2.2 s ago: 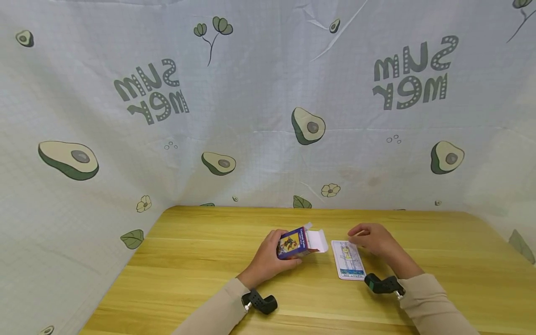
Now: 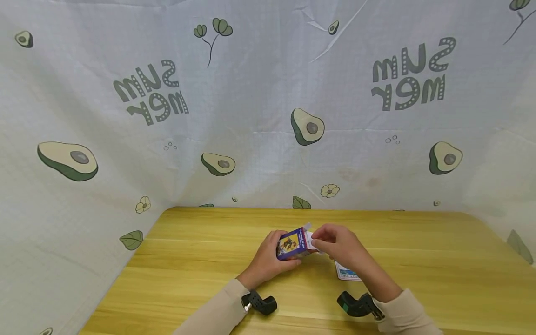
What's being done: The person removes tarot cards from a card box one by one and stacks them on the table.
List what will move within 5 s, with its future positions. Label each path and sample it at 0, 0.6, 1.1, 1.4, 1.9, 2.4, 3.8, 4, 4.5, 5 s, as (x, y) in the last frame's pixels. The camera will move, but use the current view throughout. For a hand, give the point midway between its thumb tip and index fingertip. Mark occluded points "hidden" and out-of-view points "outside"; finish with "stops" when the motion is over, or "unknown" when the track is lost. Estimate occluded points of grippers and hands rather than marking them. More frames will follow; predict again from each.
colorful illustrated tarot card: hidden hidden hidden hidden (310, 240) (313, 239) (328, 234) (332, 232) (337, 230) (344, 232)
right hand: (323, 242) (321, 245) (321, 246) (322, 246) (324, 244) (329, 240) (355, 229) (359, 227) (366, 224) (371, 224)

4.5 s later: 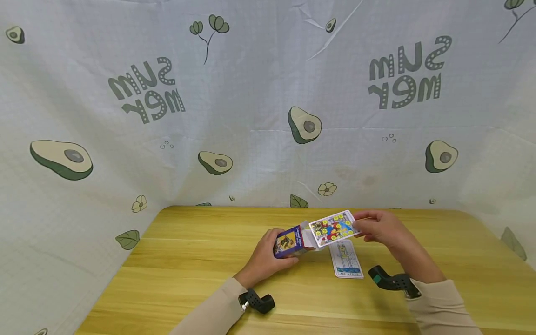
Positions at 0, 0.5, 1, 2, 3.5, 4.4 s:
colorful illustrated tarot card: (334, 228) (341, 230) (347, 235) (352, 243) (349, 250) (347, 253)
right hand: (363, 222) (368, 222) (369, 223) (364, 225) (359, 233) (356, 236)

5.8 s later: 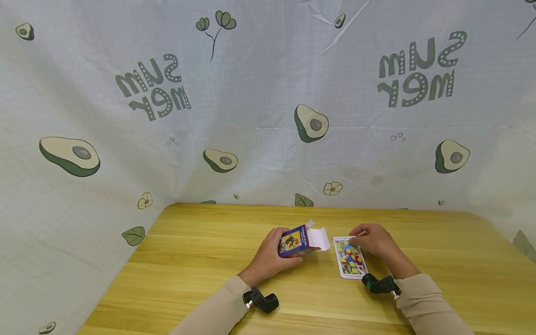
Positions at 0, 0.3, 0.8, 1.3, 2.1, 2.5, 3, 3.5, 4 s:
left hand: (308, 247) (309, 247) (308, 246) (308, 246) (308, 245) (305, 241) (302, 236) stops

